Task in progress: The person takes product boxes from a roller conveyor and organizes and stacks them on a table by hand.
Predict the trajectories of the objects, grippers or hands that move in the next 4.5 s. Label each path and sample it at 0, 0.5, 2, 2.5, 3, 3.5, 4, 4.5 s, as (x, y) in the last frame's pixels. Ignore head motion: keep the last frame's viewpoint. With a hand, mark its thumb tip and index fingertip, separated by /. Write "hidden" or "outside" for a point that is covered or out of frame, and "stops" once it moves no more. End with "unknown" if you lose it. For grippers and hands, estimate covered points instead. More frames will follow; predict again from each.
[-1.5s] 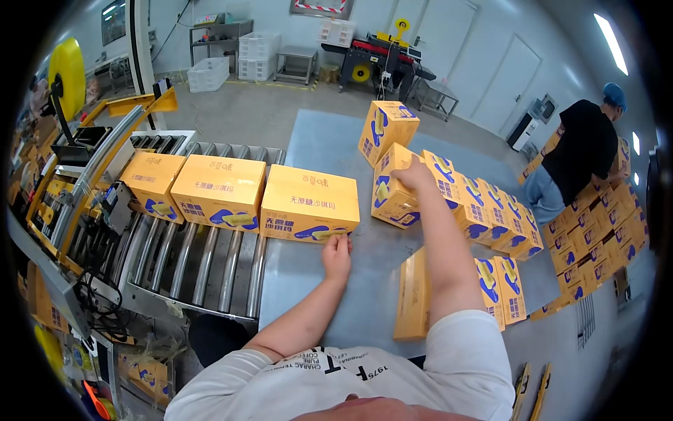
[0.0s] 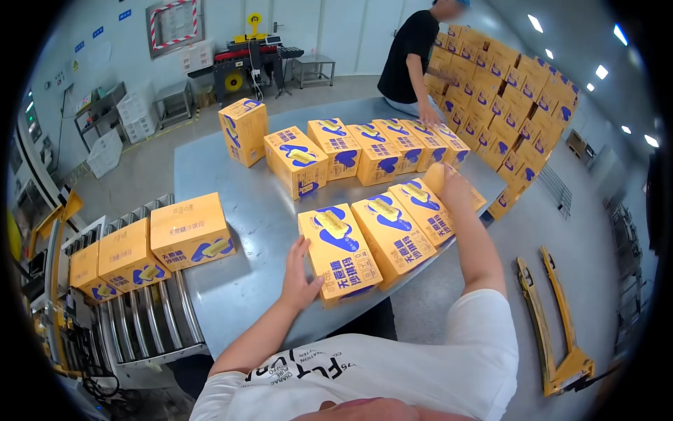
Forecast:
yellow snack carton: (192, 232) (192, 232) (332, 253) (333, 253) (358, 246) (390, 234) (403, 220) (403, 220)
yellow snack carton: (131, 256) (131, 256) (131, 256) (131, 256) (131, 256) (349, 258) (232, 277) hidden
yellow snack carton: (90, 274) (90, 274) (133, 255) (186, 280) (251, 287) (305, 277) stops
yellow snack carton: (296, 161) (296, 161) (296, 161) (296, 161) (296, 161) (296, 161) (273, 172) (242, 183)
yellow snack carton: (339, 252) (373, 242) (380, 231) (383, 231) (400, 224) (430, 209) (419, 208) (419, 208)
yellow snack carton: (391, 235) (417, 219) (398, 227) (398, 227) (398, 227) (443, 196) stops
yellow snack carton: (425, 209) (425, 209) (425, 209) (425, 209) (425, 209) (465, 178) (451, 181) (451, 181)
yellow snack carton: (455, 189) (463, 185) (463, 185) (463, 185) (463, 185) (472, 169) (461, 169) (461, 169)
left hand: (320, 272)/(305, 241) (294, 230)/(290, 212) (154, 216)/(146, 216) (143, 285)/(155, 280) (224, 301)/(216, 275) (272, 281)/(260, 260) (185, 409)/(202, 398) unknown
right hand: (434, 192)/(448, 165) (415, 226)/(423, 211) (347, 303)/(347, 264) (348, 303)/(348, 263) (368, 285)/(376, 253) (349, 242)/(345, 213) (239, 183)/(242, 166) (275, 186)/(284, 167)

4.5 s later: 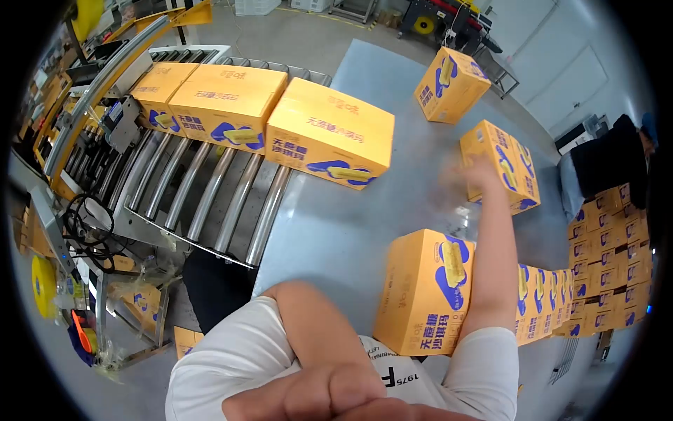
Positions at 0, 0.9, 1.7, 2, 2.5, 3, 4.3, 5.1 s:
yellow snack carton: (331, 135) (357, 153) (396, 136) (414, 123) (410, 148) (417, 154) (450, 178) (449, 180)
right hand: (455, 169)/(472, 157) (405, 171)/(407, 125) (422, 165)/(432, 125) (424, 168)/(426, 128) (396, 173)/(400, 142) (423, 168)/(435, 127) (453, 190)/(468, 143) (448, 189)/(470, 139)

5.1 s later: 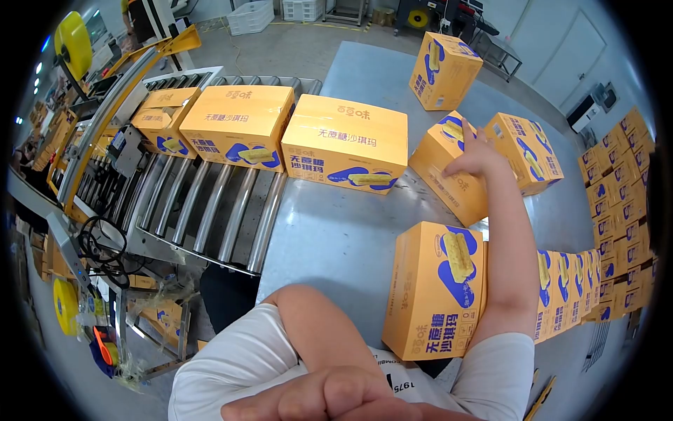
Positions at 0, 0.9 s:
right hand: (450, 177)/(467, 121) (510, 150)/(520, 132)

